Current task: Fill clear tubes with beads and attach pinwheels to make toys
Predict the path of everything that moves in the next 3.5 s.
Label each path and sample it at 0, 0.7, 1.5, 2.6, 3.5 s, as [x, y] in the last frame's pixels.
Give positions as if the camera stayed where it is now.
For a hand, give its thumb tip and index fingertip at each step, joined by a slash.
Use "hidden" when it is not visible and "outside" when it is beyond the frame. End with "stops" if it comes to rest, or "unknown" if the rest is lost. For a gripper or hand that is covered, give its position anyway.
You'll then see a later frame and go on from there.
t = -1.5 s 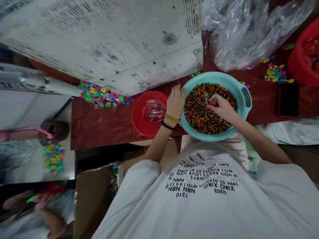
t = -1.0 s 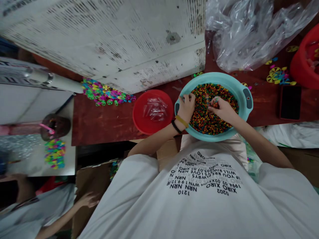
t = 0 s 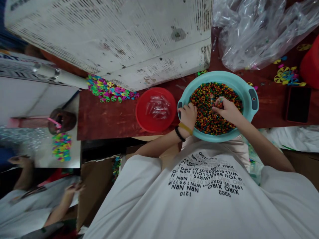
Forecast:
yellow pinwheel with green cap: [202, 72] [202, 72] [203, 73] [211, 80] [202, 66]
clear bead tube: [212, 101] [213, 100] [214, 100] [218, 96] [211, 88]
clear bead tube: [219, 103] [219, 103] [220, 103] [226, 97] [227, 88]
left hand: [193, 109]/[193, 110] [194, 110]/[193, 110] [199, 72]/[198, 74] [210, 88]/[215, 90] [207, 75]/[207, 73]
right hand: [213, 109]/[216, 107] [213, 108]/[217, 107] [214, 106]/[218, 105] [213, 103]/[221, 102] [209, 95]/[222, 93]

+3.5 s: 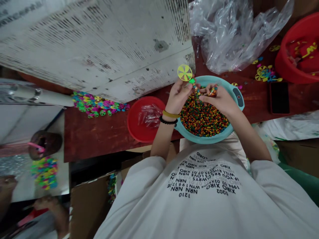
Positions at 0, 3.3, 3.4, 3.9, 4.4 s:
yellow pinwheel with pink cap: [236, 86] [236, 86] [236, 86] [227, 88] [214, 91]
clear bead tube: [212, 91] [211, 116] [211, 115] [217, 110] [226, 103]
right hand: [196, 99]/[209, 95] [206, 119]/[206, 118] [208, 118]/[207, 117] [210, 113]/[213, 112] [231, 98]/[226, 99]

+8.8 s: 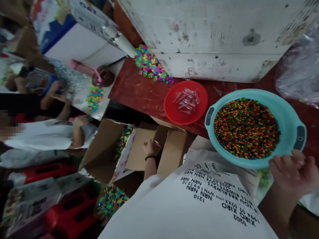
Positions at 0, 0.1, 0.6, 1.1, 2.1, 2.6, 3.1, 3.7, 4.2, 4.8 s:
yellow pinwheel with green cap: hidden hidden hidden hidden hidden hidden [281, 108] [233, 120] stops
pink pinwheel with yellow cap: hidden hidden hidden hidden hidden hidden outside [278, 116] stops
lime pinwheel with pink cap: hidden hidden hidden hidden hidden hidden [290, 101] [277, 109] stops
bunch of clear tubes: hidden hidden hidden [188, 96] [243, 124] [241, 141] stops
left hand: [158, 129]/[155, 127] [150, 127]/[149, 122] [191, 104]/[195, 98] [192, 103]/[195, 98] [235, 136]/[248, 135] [229, 143]/[241, 137] [234, 147]/[245, 146] [229, 137]/[229, 137] [235, 125]/[234, 122] [230, 125]/[236, 122]
right hand: [310, 160]/[300, 167] [316, 162]/[304, 168] outside/[309, 168] outside/[305, 163] outside outside [294, 86]/[265, 89] [241, 134]/[236, 135] [252, 131]/[250, 125] [265, 138]/[258, 134]

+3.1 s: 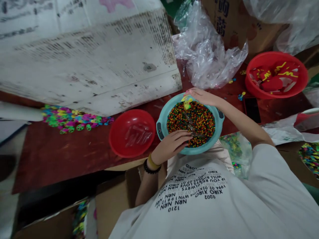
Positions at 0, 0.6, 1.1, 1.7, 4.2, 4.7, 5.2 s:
yellow pinwheel with green cap: [187, 104] [165, 130] stops
pink pinwheel with yellow cap: [189, 95] [184, 105] stops
left hand: [186, 145]/[192, 139] [186, 139]/[187, 139] [180, 129]/[179, 126] [179, 130]/[183, 125] [190, 129]/[192, 128] [191, 130]/[196, 130] [193, 131]/[197, 131]
right hand: [189, 87]/[184, 94] [193, 131]/[192, 133] [193, 125]/[191, 122] [207, 124]/[203, 124] [197, 117]/[195, 117] [191, 117]/[187, 115] [188, 122]/[187, 121]

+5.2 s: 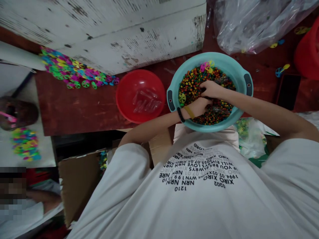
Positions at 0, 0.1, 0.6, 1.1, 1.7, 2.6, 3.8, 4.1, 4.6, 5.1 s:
yellow pinwheel with green cap: [182, 98] [182, 98] [182, 98] [182, 98] hidden hidden [198, 96] [205, 76] [197, 74] [173, 76]
clear bead tube: hidden hidden hidden hidden [205, 89] [224, 95] [212, 95] [207, 96] [207, 96] [200, 99]
clear bead tube: hidden hidden hidden hidden [204, 80] [230, 82] [220, 93] [216, 98] [218, 101] [224, 93]
left hand: [206, 107]/[211, 107] [203, 109]/[207, 105] [205, 108]/[209, 109] [206, 109]/[210, 109] [193, 97]/[197, 91] [208, 106]/[213, 108] [189, 97]/[193, 92] [197, 86]/[196, 78] [196, 88]/[199, 86] [190, 89]/[205, 93]
right hand: [202, 95]/[201, 94] [208, 92]/[206, 92] [204, 90]/[201, 90] [196, 90]/[194, 88] [206, 96]/[202, 80] [221, 95]/[224, 87] [209, 99]/[216, 100] [204, 102]/[210, 103] [206, 101]/[210, 102] [202, 104]/[214, 105]

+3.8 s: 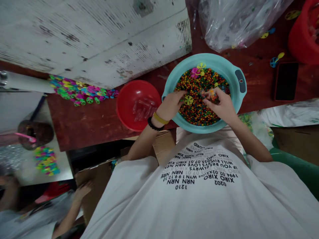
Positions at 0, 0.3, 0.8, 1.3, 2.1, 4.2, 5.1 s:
yellow pinwheel with green cap: [188, 100] [186, 84] [177, 84] [154, 93] [155, 95] hidden hidden
pink pinwheel with yellow cap: [195, 73] [195, 73] [195, 73] [195, 73] [195, 73] [195, 73] [200, 87]
clear bead tube: [205, 96] [200, 98] [198, 98] [191, 103] [194, 113] hidden hidden
clear bead tube: [213, 94] [208, 99] [210, 102] [213, 94] [209, 96] [226, 100] [216, 100]
left hand: [184, 101]/[187, 94] [188, 90]/[187, 82] [187, 93]/[191, 89] [179, 95]/[197, 96] [183, 104]/[197, 103] [125, 156]/[138, 141] [207, 91]/[207, 86]
right hand: [202, 101]/[209, 101] [197, 104]/[204, 105] [198, 104]/[203, 104] [192, 108]/[206, 107] [192, 111]/[205, 109] [208, 113]/[220, 111] [215, 96]/[214, 97]

